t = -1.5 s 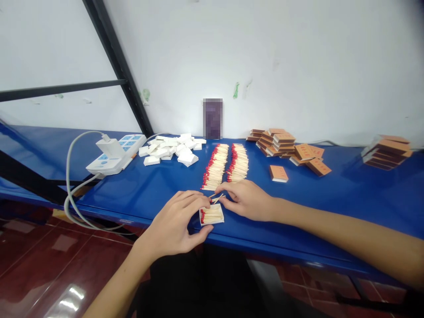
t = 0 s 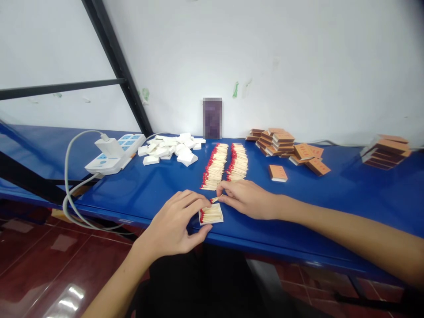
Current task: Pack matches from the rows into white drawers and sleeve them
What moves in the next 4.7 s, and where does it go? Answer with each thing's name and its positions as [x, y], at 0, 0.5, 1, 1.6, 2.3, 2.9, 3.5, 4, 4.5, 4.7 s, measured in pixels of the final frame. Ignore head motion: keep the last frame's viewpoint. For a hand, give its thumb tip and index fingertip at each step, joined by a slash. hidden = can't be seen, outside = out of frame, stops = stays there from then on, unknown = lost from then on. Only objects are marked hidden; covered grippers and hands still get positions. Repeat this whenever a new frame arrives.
small bunch of red-tipped matches: [216, 200] [216, 199] [217, 198] [218, 198] [209, 207] [211, 212] [210, 215] hidden hidden hidden
left hand: [208, 224]/[211, 212] [208, 224]/[211, 212] [208, 224]/[211, 212] [208, 222]/[212, 202] [212, 220]/[213, 198] [213, 222]/[211, 208] [211, 219]/[210, 207] [210, 220]/[211, 208] [212, 219]/[210, 205] [212, 218]/[210, 203]
right hand: [219, 198]/[221, 198] [222, 196]/[223, 198] [224, 199]/[225, 200] [225, 199]/[226, 198] [216, 215]/[217, 216] [217, 213]/[217, 214] [219, 218]/[213, 225] [216, 212]/[213, 215] [219, 212]/[217, 217] [219, 212]/[216, 219]

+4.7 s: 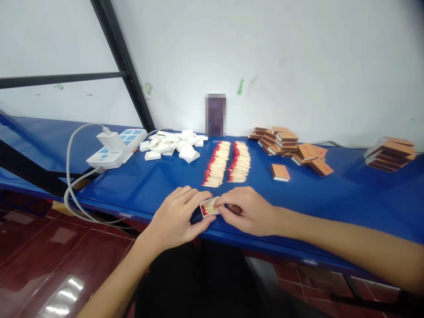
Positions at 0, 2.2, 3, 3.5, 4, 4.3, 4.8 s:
right hand: [221, 209]/[218, 216] [224, 195]/[215, 192] [224, 195]/[214, 191] [223, 195]/[214, 188] stops

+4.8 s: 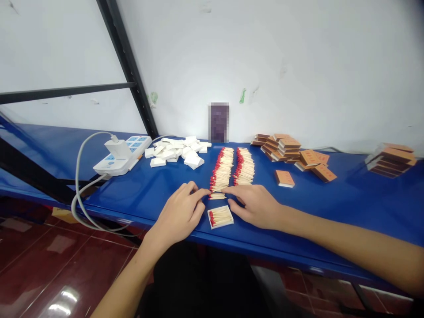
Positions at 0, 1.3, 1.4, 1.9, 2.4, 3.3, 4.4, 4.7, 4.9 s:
left hand: [201, 199]/[211, 194] [204, 201]/[217, 191] [204, 200]/[217, 191] [204, 200]/[217, 191] [204, 200]/[216, 191] [206, 203]/[220, 194] stops
right hand: [230, 200]/[221, 194] [230, 201]/[223, 200] [230, 201]/[224, 201] [231, 202]/[222, 200] [231, 202]/[222, 200] [231, 202]/[224, 204] [232, 199]/[226, 199] stops

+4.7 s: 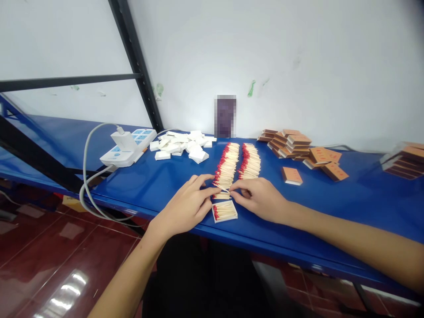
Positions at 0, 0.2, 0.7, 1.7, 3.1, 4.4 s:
left hand: [211, 198]/[223, 192] [211, 196]/[223, 191] [211, 197]/[223, 191] [211, 193]/[213, 196] [213, 195]/[219, 196] [220, 230]/[220, 210]

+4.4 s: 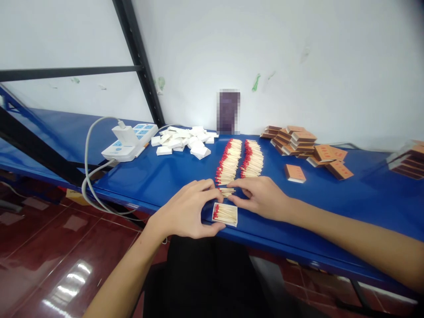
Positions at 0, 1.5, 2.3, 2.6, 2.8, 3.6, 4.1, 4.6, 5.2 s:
white matchbox drawer with matches: [225, 215] [226, 210] [226, 210] [226, 208] [226, 208] [226, 207] [226, 207] [226, 208] [221, 204]
few red-tipped matches: [227, 191] [228, 191] [228, 191] [225, 191] [225, 191] [226, 191] [227, 191] [227, 189] [233, 183]
left hand: [221, 225]/[222, 206] [226, 224]/[227, 202] [227, 223]/[229, 200] [227, 219]/[227, 201] [227, 219]/[227, 201] [227, 218]/[227, 199] [227, 217]/[227, 201] [226, 217]/[226, 200] [223, 215]/[216, 202]
right hand: [231, 195]/[228, 189] [231, 193]/[227, 191] [230, 194]/[227, 192] [232, 192]/[228, 193] [233, 192]/[227, 192] [231, 192]/[229, 192] [232, 193]/[228, 193] [234, 191]/[232, 193] [237, 189]/[236, 192]

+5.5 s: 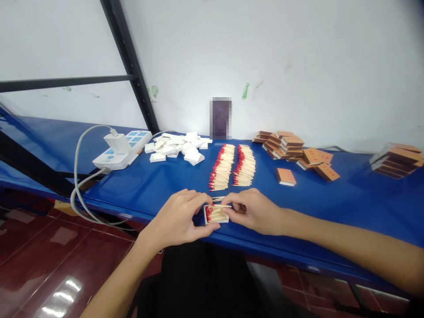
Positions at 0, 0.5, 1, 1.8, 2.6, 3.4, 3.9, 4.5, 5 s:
red-tipped match: [218, 201] [218, 201] [218, 201] [218, 201] [218, 201] [219, 200] [222, 202] [216, 212] hidden
right hand: [226, 210]/[223, 212] [223, 215]/[222, 217] [224, 215]/[223, 217] [225, 214]/[227, 218] [225, 221]/[219, 229] [227, 199]/[225, 201] [231, 205]/[233, 206] [227, 216]/[228, 216] [232, 209]/[229, 209]

